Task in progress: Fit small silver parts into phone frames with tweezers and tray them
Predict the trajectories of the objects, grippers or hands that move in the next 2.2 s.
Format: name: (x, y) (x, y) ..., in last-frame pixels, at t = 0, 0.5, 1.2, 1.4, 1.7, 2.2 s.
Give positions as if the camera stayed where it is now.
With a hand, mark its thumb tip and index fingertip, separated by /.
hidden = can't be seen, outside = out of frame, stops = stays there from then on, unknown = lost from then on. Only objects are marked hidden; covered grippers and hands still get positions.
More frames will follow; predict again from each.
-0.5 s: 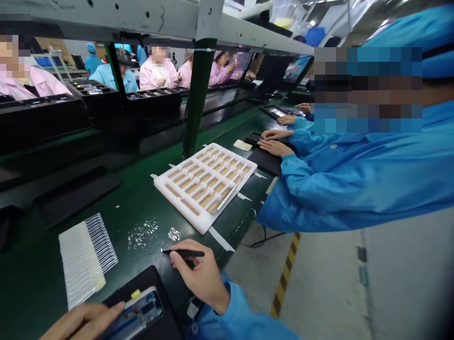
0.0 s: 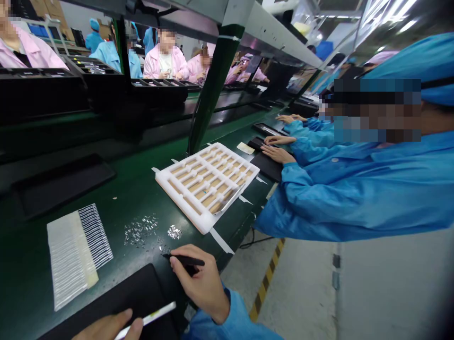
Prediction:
black tweezers: (184, 260) (192, 278) (160, 292) (162, 291) (164, 291) (165, 300)
phone frame with blue strips: hidden (130, 336) outside outside outside (125, 339)
right hand: (172, 257)/(167, 256) (167, 285)/(162, 285) (144, 303)/(134, 306) (146, 300)/(138, 302) (146, 299)/(137, 302) (148, 305)/(135, 304)

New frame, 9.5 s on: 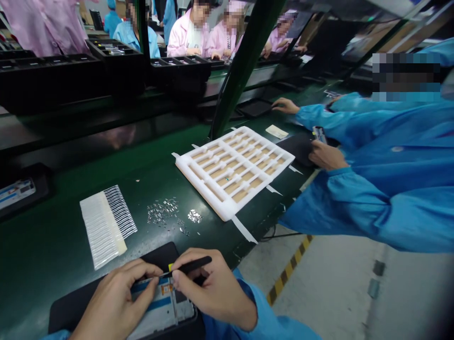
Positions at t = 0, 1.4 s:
black tweezers: (189, 266) (190, 285)
left hand: (159, 276)/(166, 275) (154, 293)/(158, 277)
right hand: (171, 271)/(168, 277) (176, 285)/(166, 281)

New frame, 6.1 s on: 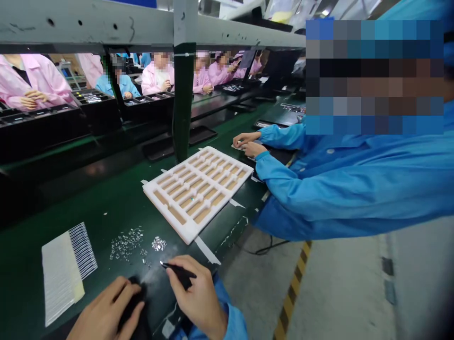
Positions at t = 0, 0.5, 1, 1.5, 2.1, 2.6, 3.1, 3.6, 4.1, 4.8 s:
black tweezers: (179, 270) (164, 257) (160, 253) (157, 266) (159, 253) (175, 255) (169, 253) (171, 261) (168, 263) (170, 251)
left hand: (142, 300)/(143, 291) (134, 281)/(132, 259) (133, 283)/(139, 265) (134, 282)/(140, 265) (135, 282)/(141, 261) (135, 282)/(141, 261) (134, 282)/(141, 262) (134, 281)/(141, 262) (135, 282)/(141, 262) (136, 282)/(150, 260)
right hand: (171, 268)/(165, 266) (150, 259)/(152, 259) (143, 256)/(150, 255) (149, 266)/(142, 263) (143, 254)/(148, 256) (166, 253)/(162, 251) (162, 251)/(156, 249) (164, 261)/(158, 257) (160, 263)/(153, 260) (157, 253)/(158, 253)

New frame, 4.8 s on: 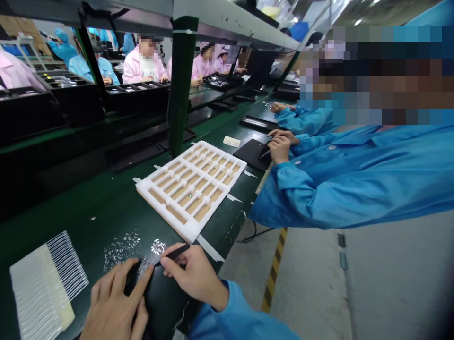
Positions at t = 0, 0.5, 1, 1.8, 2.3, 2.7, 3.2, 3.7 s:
right hand: (159, 259)/(159, 259) (169, 255)/(165, 250) (170, 255)/(164, 251) (171, 259)/(165, 255) (167, 260)/(162, 259) (162, 257)/(161, 257) (165, 258)/(159, 255) (166, 258)/(159, 256)

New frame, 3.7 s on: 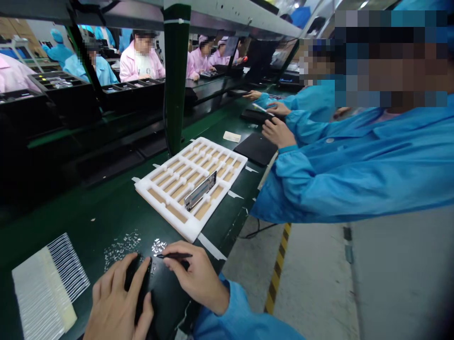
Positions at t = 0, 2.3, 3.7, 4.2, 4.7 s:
black tweezers: (175, 256) (171, 254) (174, 256) (177, 278) (152, 304)
phone frame with blue strips: (201, 191) (206, 181) hidden outside outside
left hand: (142, 290)/(148, 260) (206, 179)/(198, 175) unknown
right hand: (166, 259)/(159, 256) (162, 262)/(156, 255) (160, 258)/(160, 257) (156, 284)/(156, 282) (133, 317)/(132, 316)

